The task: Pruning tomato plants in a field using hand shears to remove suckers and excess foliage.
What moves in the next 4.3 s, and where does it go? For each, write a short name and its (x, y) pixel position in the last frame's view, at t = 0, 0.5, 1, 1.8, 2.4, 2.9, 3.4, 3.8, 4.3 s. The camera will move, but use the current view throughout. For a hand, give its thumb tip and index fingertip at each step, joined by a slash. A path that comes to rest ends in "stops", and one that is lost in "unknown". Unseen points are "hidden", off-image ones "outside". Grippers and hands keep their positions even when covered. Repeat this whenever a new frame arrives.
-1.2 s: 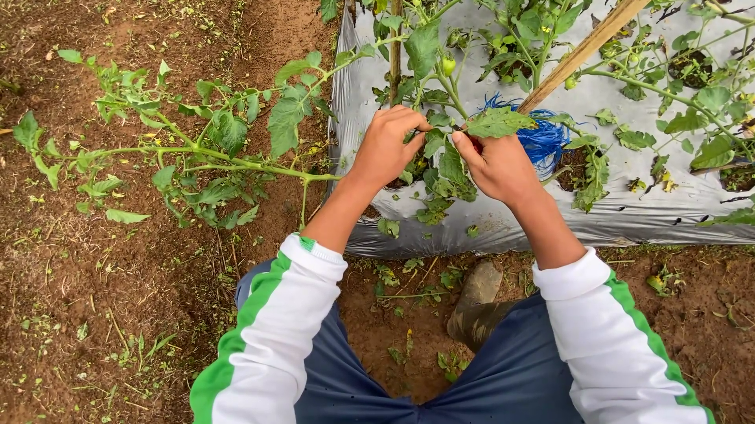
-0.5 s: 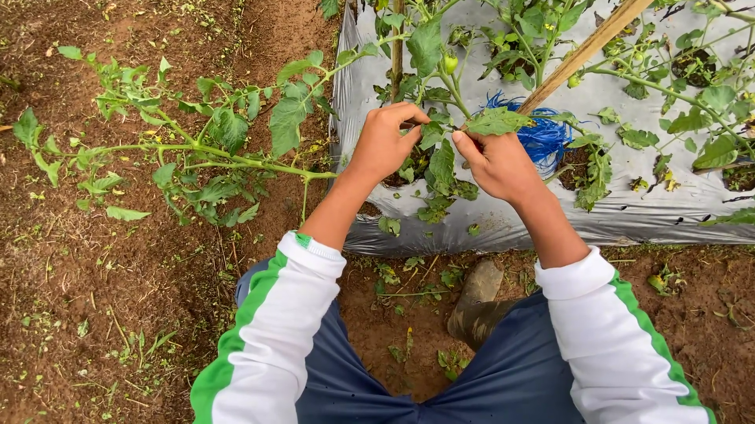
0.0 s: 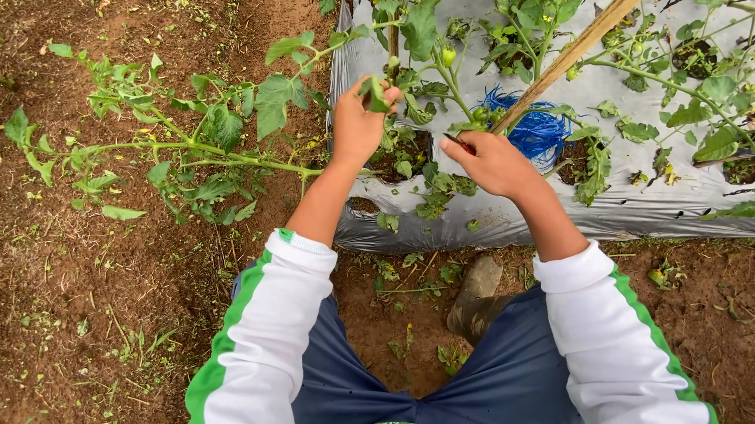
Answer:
small hand shears: (460, 144) (427, 113) (417, 107) stops
leafy tomato side branch: (297, 78) (297, 78) (297, 78) (305, 100) (308, 104) stops
right hand: (441, 142)/(476, 162) (419, 112)/(434, 114) (403, 103)/(422, 112) (406, 101)/(423, 114) (408, 106)/(425, 117) (411, 109)/(425, 117) (410, 111)/(426, 118) (409, 111)/(427, 119) (410, 108)/(426, 107)

